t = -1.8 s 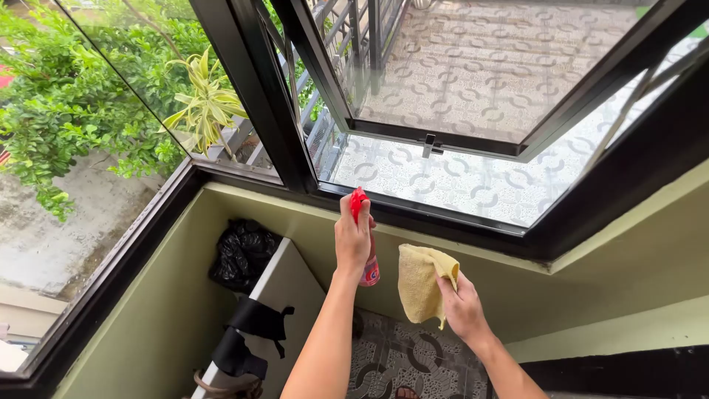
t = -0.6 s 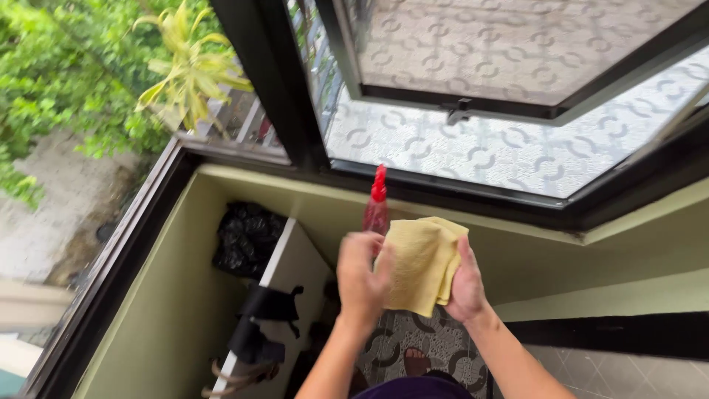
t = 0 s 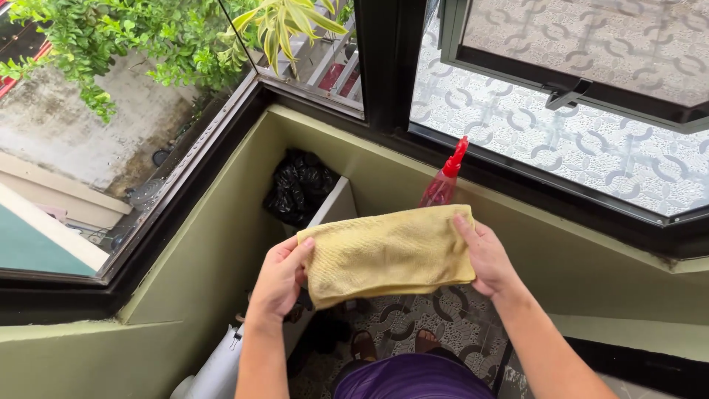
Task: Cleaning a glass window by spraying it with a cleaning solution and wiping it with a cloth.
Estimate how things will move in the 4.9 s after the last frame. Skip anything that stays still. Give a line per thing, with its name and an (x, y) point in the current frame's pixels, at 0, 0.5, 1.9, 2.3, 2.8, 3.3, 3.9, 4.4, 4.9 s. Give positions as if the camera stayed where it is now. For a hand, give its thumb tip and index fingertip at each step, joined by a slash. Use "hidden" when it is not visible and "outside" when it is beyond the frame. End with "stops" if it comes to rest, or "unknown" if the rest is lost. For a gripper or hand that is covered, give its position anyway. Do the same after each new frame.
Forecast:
red spray bottle: (441, 186) (441, 186) (441, 186) (441, 186) (441, 186) (479, 185) (401, 269) (298, 334) (240, 177)
yellow cleaning cloth: (388, 255) (388, 252) (399, 262) (396, 269) (457, 271) (500, 280) (457, 239) (350, 242) (345, 250)
left hand: (311, 241)/(324, 234) (311, 240)/(327, 247) (402, 253)/(404, 232) (356, 240)/(385, 236) (433, 237)/(443, 233) (488, 184)/(469, 169) (411, 237)/(400, 206) (316, 291)/(304, 272) (269, 149)/(252, 141)
right hand: (459, 218)/(440, 221) (461, 220)/(450, 219) (417, 264)/(395, 249) (443, 244)/(425, 234) (504, 254)/(465, 241) (556, 274)/(518, 253) (490, 214)/(462, 212) (364, 217)/(342, 225) (362, 222)/(340, 229)

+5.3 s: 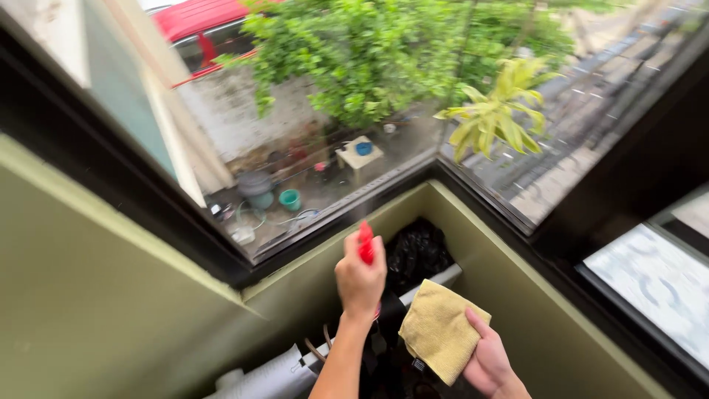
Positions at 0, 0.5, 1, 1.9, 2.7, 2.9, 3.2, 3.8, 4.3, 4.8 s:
red spray bottle: (369, 266) (324, 283) (391, 218) (237, 296) (218, 305) (224, 307) (227, 308) (236, 314) (229, 311) (230, 316)
yellow cleaning cloth: (442, 329) (410, 298) (426, 290) (448, 155) (348, 157) (446, 125) (373, 161) (404, 167) (319, 215) (368, 194)
left hand: (377, 239)/(365, 232) (332, 255)/(322, 251) (404, 201)/(392, 195) (258, 266)/(243, 248) (229, 270)/(208, 247) (233, 275)/(186, 236) (235, 276)/(182, 238) (237, 282)/(190, 247) stops
right hand: (472, 312)/(447, 307) (428, 272)/(407, 276) (445, 269)/(421, 269) (441, 165)/(448, 146) (314, 205)/(331, 149) (410, 147)/(441, 108) (319, 193)/(362, 153) (385, 187)/(402, 155) (302, 236)/(298, 212) (352, 215)/(353, 190)

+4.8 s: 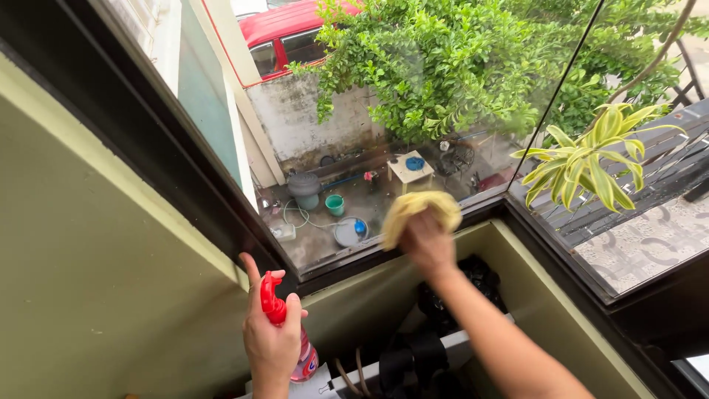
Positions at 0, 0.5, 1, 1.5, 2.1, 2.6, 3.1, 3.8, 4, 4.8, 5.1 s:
red spray bottle: (288, 331) (289, 327) (285, 327) (277, 304) (290, 296) (271, 256) (273, 253) (279, 239) (269, 240) (487, 75) (388, 63)
yellow cleaning cloth: (421, 217) (447, 198) (321, 228) (466, 127) (394, 130) (345, 108) (557, 17) (287, 53) (382, 23) (550, 44) (538, 45)
left hand: (292, 297)/(249, 253) (292, 291)/(248, 247) (291, 288)/(274, 261) (281, 270)/(264, 248) (291, 256)/(275, 229) (276, 222)/(258, 195) (278, 215)/(268, 187) (287, 202)/(274, 176) (276, 198)/(262, 168) outside/(520, 10) outside
right hand: (402, 236)/(406, 211) (422, 219)/(438, 191) (298, 257)/(291, 236) (435, 142)/(454, 100) (353, 155)/(368, 108) (321, 150)/(313, 110) (510, 34)/outside (255, 109)/(232, 53) (337, 83)/outside (538, 56)/(555, 17) (523, 56)/(538, 18)

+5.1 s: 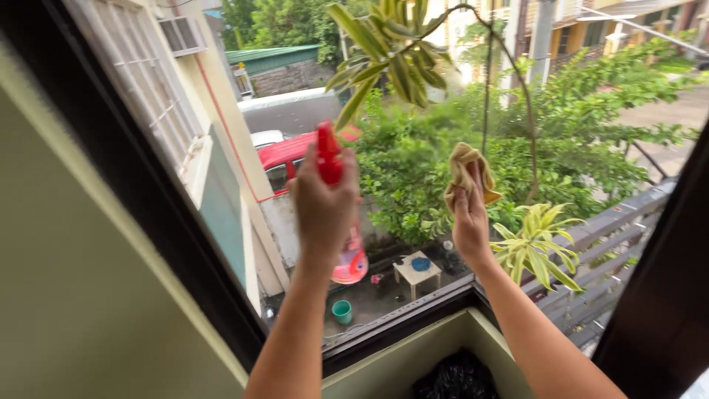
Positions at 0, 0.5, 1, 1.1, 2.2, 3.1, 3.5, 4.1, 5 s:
red spray bottle: (339, 208) (223, 264) (196, 280) (197, 280) (200, 286) (213, 309) (206, 312) (182, 303) (155, 231)
yellow cleaning cloth: (471, 180) (464, 87) (238, 108) (208, 121) (253, 161) (449, 145) (269, 211) (428, 178) (228, 78)
left hand: (351, 153)/(338, 139) (220, 208)/(217, 200) (201, 234)/(183, 205) (201, 235)/(182, 207) (205, 240)/(191, 211) (218, 264)/(203, 236) (214, 266)/(180, 226) (185, 258)/(158, 220) (162, 177)/(143, 141)
right hand: (460, 188)/(468, 160) (449, 95)/(456, 60) (202, 147)/(187, 96) (191, 156)/(170, 109) (228, 195)/(219, 147) (412, 157)/(425, 123) (251, 251)/(240, 203) (402, 192)/(412, 157) (204, 129)/(171, 63)

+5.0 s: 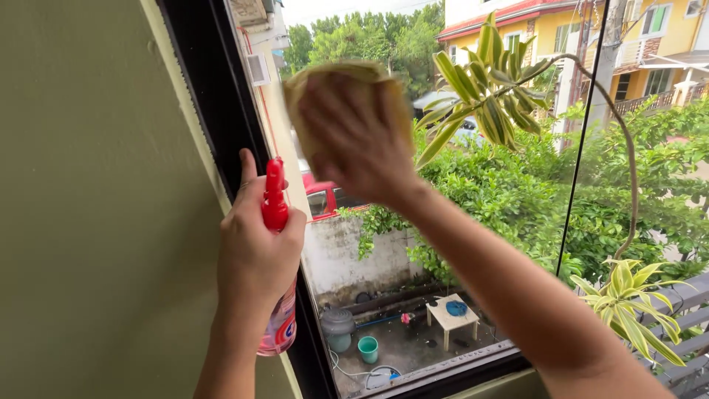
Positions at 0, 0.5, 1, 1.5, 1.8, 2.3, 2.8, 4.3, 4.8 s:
red spray bottle: (276, 262) (395, 154) (484, 51) (323, 83) (252, 101) (226, 139) (213, 169) (221, 186) (251, 182)
yellow cleaning cloth: (348, 115) (564, 56) (553, 71) (550, 74) (553, 73) (304, 76) outside outside outside
left hand: (289, 207)/(273, 171) (420, 94)/(409, 75) outside (341, 1)/outside (269, 29)/(264, 33) (238, 71)/(218, 48) (225, 90)/(161, 25) (241, 92)/(231, 87) (274, 81)/(199, 23)
right hand: (316, 162)/(302, 100) (534, 72)/(559, 19) (522, 97)/(551, 45) (522, 92)/(547, 44) (514, 88)/(547, 33) (257, 112)/(248, 52) outside outside outside

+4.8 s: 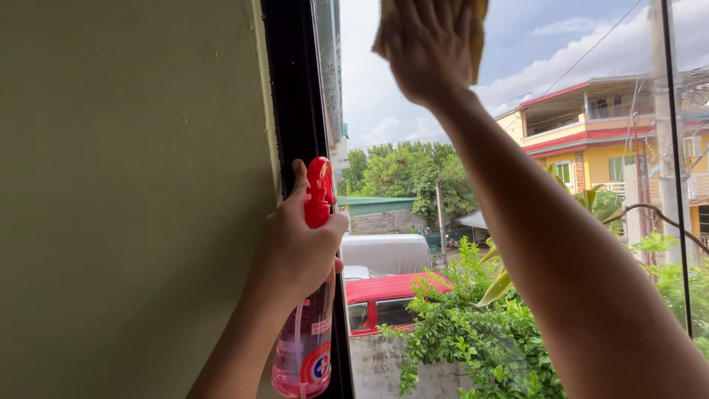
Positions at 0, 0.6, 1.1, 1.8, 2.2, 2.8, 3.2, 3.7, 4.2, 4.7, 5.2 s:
red spray bottle: (310, 288) (284, 290) (249, 276) (228, 279) (269, 268) (291, 279) (296, 276) (303, 274) (307, 265) (311, 264) (327, 268)
yellow cleaning cloth: (432, 28) (469, 21) (635, 29) (599, 175) (568, 159) (530, 46) (520, 209) (466, 107) (432, 87) (429, 277) hidden
left hand: (341, 214)/(295, 172) (313, 219)/(308, 212) (277, 221)/(275, 206) (250, 224)/(246, 252) (295, 217)/(293, 198) (314, 215)/(311, 204) (319, 215)/(315, 208) (326, 213)/(319, 208) (328, 209)/(322, 198) (333, 208)/(331, 203) (349, 211)/(310, 157)
right hand: (392, 25)/outside (432, 25)/(447, 9) (561, 13)/(568, 40) (568, 195)/(594, 150) (530, 181)/(554, 132) (487, 40)/(504, 49) (478, 232)/(494, 177) (419, 134)/(436, 76) (387, 106)/(405, 55) (382, 301)/(394, 247) unknown

